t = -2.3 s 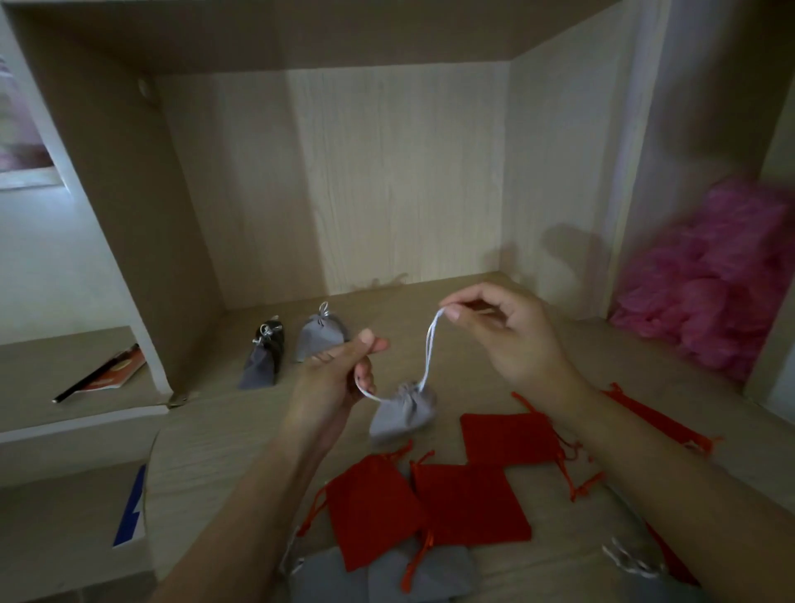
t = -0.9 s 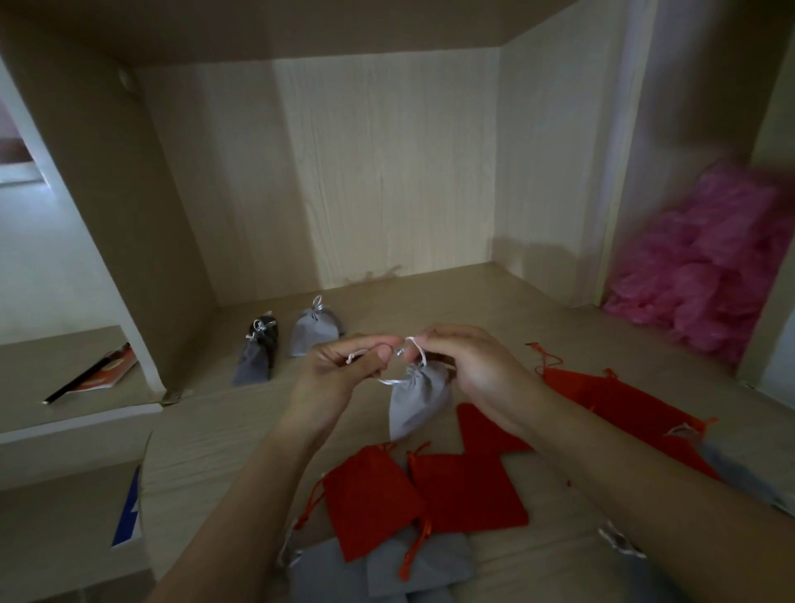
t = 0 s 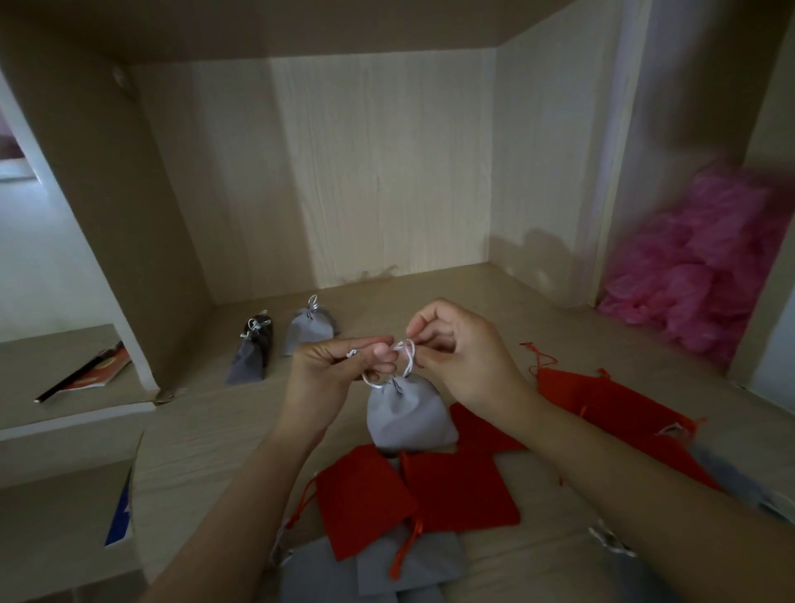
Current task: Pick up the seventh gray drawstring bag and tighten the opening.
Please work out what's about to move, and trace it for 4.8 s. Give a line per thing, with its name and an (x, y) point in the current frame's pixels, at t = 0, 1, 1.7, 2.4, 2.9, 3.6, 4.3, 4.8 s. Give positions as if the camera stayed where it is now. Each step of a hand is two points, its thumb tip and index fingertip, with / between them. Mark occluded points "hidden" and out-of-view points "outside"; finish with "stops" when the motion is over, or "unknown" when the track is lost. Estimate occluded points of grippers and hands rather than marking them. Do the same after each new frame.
gray drawstring bag: (410, 418) (425, 387) (398, 371) (370, 385) (381, 414) (357, 409) (396, 429) (393, 418)
left hand: (383, 349)/(389, 332) (375, 420)/(408, 408) (376, 346)/(386, 367) (340, 328)/(353, 327) (388, 348)/(399, 342) (359, 339)/(368, 338) (402, 383)/(416, 374) (400, 361)/(409, 363)
right hand: (403, 351)/(410, 336) (456, 331)/(480, 354) (419, 352)/(409, 379) (406, 358)/(395, 368) (394, 351)/(382, 363) (385, 355)/(376, 362) (388, 364)/(386, 366) (395, 360)/(392, 352)

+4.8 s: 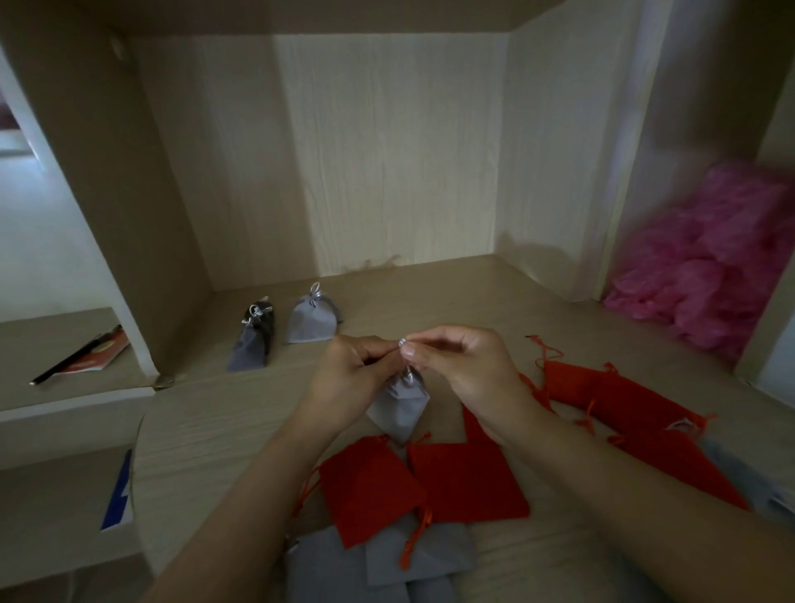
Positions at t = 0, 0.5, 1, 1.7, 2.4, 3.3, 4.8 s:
gray drawstring bag: (400, 408) (406, 406) (413, 403) (409, 394) (416, 401) (418, 392) (425, 361)
left hand: (408, 351)/(417, 353) (396, 340)/(401, 365) (402, 338)/(418, 344) (403, 334)/(414, 347) (406, 360)/(417, 352) (405, 338)/(405, 337) (396, 351)/(396, 350)
right hand: (403, 349)/(401, 341) (397, 366)/(409, 347) (404, 354)/(422, 348) (403, 362)/(403, 346) (403, 357)/(400, 359) (417, 318)/(414, 351) (420, 344)/(421, 344)

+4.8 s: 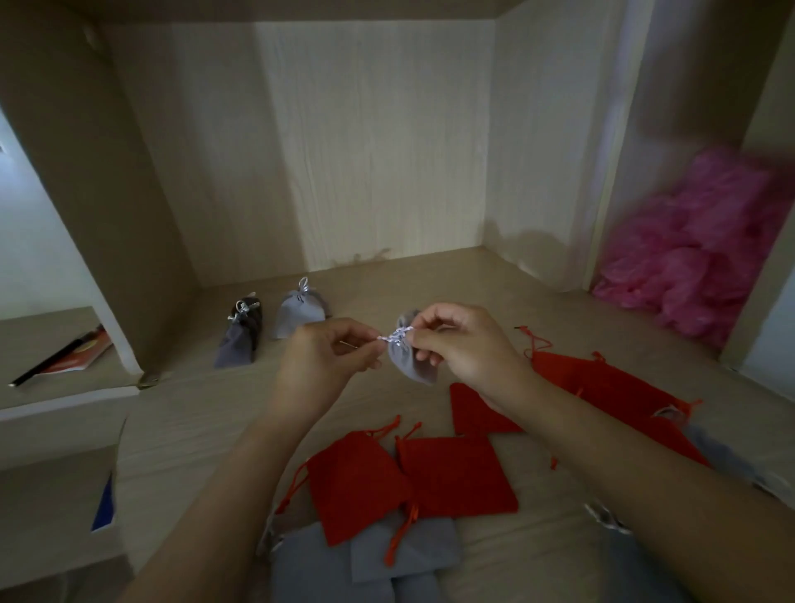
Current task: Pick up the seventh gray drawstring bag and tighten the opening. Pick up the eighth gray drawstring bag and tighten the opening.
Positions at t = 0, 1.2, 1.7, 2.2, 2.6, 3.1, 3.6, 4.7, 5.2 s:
gray drawstring bag: (411, 353) (391, 359) (331, 327) (306, 326) stops
gray drawstring bag: (312, 568) (312, 568) (312, 568) (312, 568) (312, 568) outside (311, 455) (386, 373) (344, 354)
red drawstring bag: (356, 486) (356, 486) (356, 486) (356, 486) (356, 486) (356, 487) (425, 423) stops
red drawstring bag: (456, 476) (456, 476) (456, 476) (456, 476) (456, 476) (456, 476) (514, 447) stops
small gray drawstring bag: (404, 548) (404, 548) (404, 548) (404, 548) (404, 548) (404, 548) (455, 477) stops
left hand: (383, 344)/(382, 343) (380, 351)/(406, 321) (312, 305)/(315, 321) (280, 313)/(276, 327) (339, 388)/(318, 392) (314, 588)/(258, 600) (298, 437)/(308, 414) (324, 311)/(337, 318) (241, 312)/(242, 309)
right hand: (407, 337)/(408, 337) (415, 332)/(415, 332) (445, 347)/(432, 338) (432, 375)/(423, 363) (423, 372)/(421, 367) (370, 512)/(340, 485) (435, 458)/(427, 437) (435, 324)/(424, 312) (443, 318)/(423, 302)

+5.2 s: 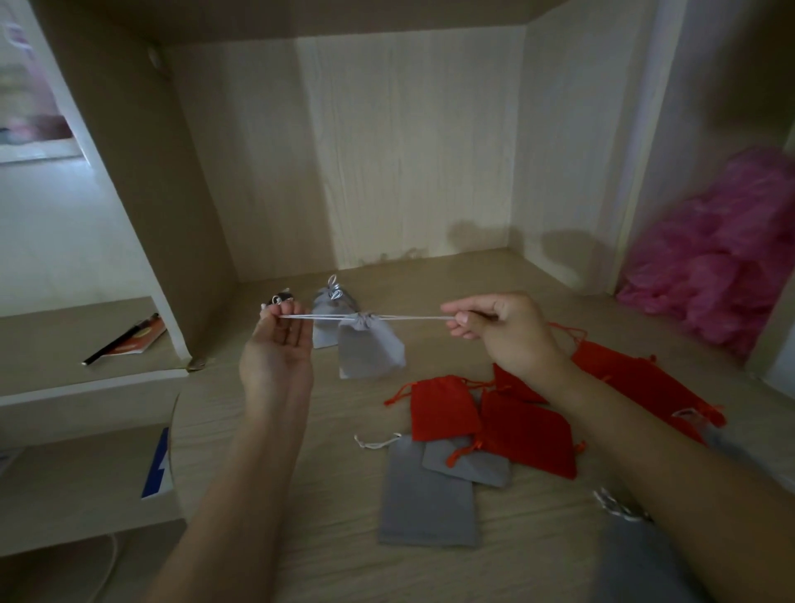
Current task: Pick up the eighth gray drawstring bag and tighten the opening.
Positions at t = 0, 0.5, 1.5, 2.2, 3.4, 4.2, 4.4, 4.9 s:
gray drawstring bag: (369, 347) (400, 392) (414, 364) (404, 370) (440, 359) (387, 327) (398, 374) (410, 403)
left hand: (278, 306)/(280, 303) (406, 343)/(419, 358) (397, 338)/(412, 330) (405, 333)/(404, 325) (433, 368)/(425, 383) (389, 307)/(396, 321) (383, 306)/(401, 332) (409, 339)/(420, 358)
right hand: (462, 317)/(443, 302) (410, 333)/(408, 324) (418, 333)/(414, 347) (417, 332)/(411, 323) (446, 341)/(443, 325) (413, 347)/(414, 355) (411, 350)/(403, 354) (410, 336)/(408, 335)

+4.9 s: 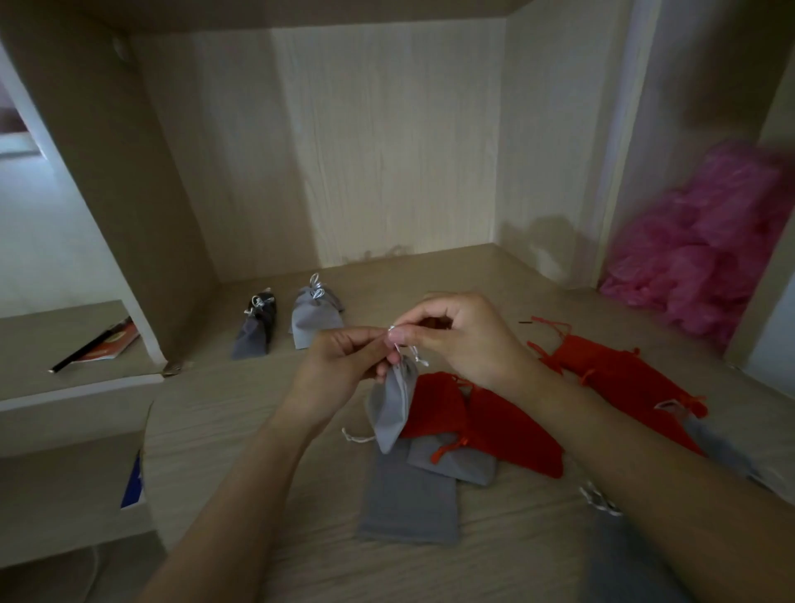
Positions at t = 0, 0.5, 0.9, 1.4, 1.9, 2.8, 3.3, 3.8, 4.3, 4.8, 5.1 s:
gray drawstring bag: (391, 404) (417, 397) (406, 390) (413, 410) (408, 393) (382, 381) (388, 404) (385, 382) (378, 355) (411, 362) (370, 319)
left hand: (390, 338)/(401, 356) (393, 337)/(413, 353) (387, 325)/(401, 345) (409, 341)/(410, 365) (390, 322)/(401, 341) (380, 312)/(396, 336) (393, 348)/(401, 328) (389, 332)/(388, 336) (389, 324)/(376, 328) (415, 349)/(415, 352) (410, 344)/(406, 343)
right hand: (391, 334)/(388, 333) (394, 328)/(390, 316) (397, 332)/(382, 314) (409, 364)/(417, 348) (399, 338)/(409, 329) (385, 334)/(382, 332) (402, 341)/(392, 347) (403, 332)/(402, 343) (397, 324)/(395, 325) (422, 309)/(419, 314) (417, 295)/(413, 304)

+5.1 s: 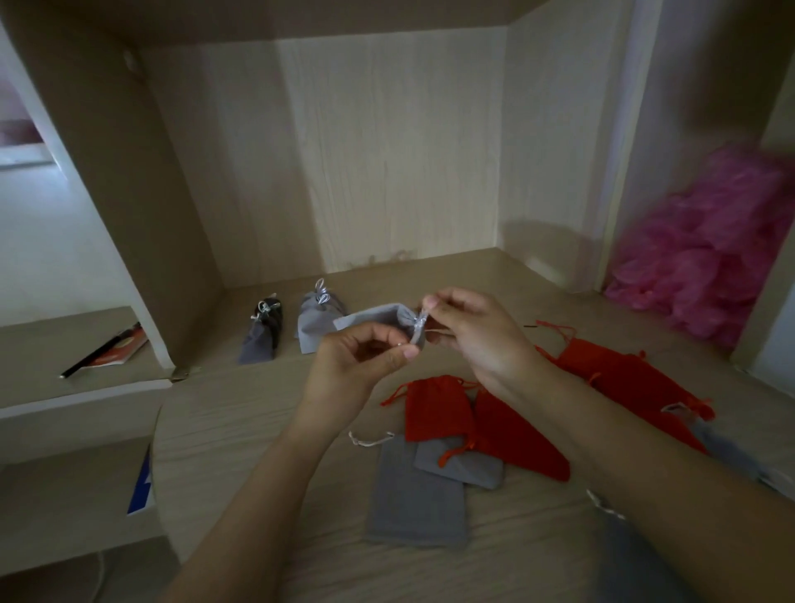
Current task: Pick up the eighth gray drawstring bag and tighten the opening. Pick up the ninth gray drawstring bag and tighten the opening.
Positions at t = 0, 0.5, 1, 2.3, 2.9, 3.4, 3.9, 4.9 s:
gray drawstring bag: (379, 323) (354, 372) (327, 333) (328, 314) stops
gray drawstring bag: (417, 497) (417, 497) (417, 497) (373, 371) (418, 349) (378, 340) (362, 369) (388, 398)
red drawstring bag: (439, 409) (439, 409) (425, 422) (456, 409) stops
left hand: (416, 348)/(412, 346) (337, 349)/(335, 358) (308, 335)/(303, 335) (346, 357)/(347, 362) (358, 314)/(364, 325) (297, 315)/(288, 311) (343, 309)/(350, 297) (388, 327)/(394, 340)
right hand: (423, 299)/(418, 309) (391, 360)/(388, 344) (395, 462)/(390, 429) (393, 340)/(387, 364) (458, 308)/(451, 301) (472, 301)/(459, 285) (406, 312)/(402, 300) (374, 369)/(379, 351)

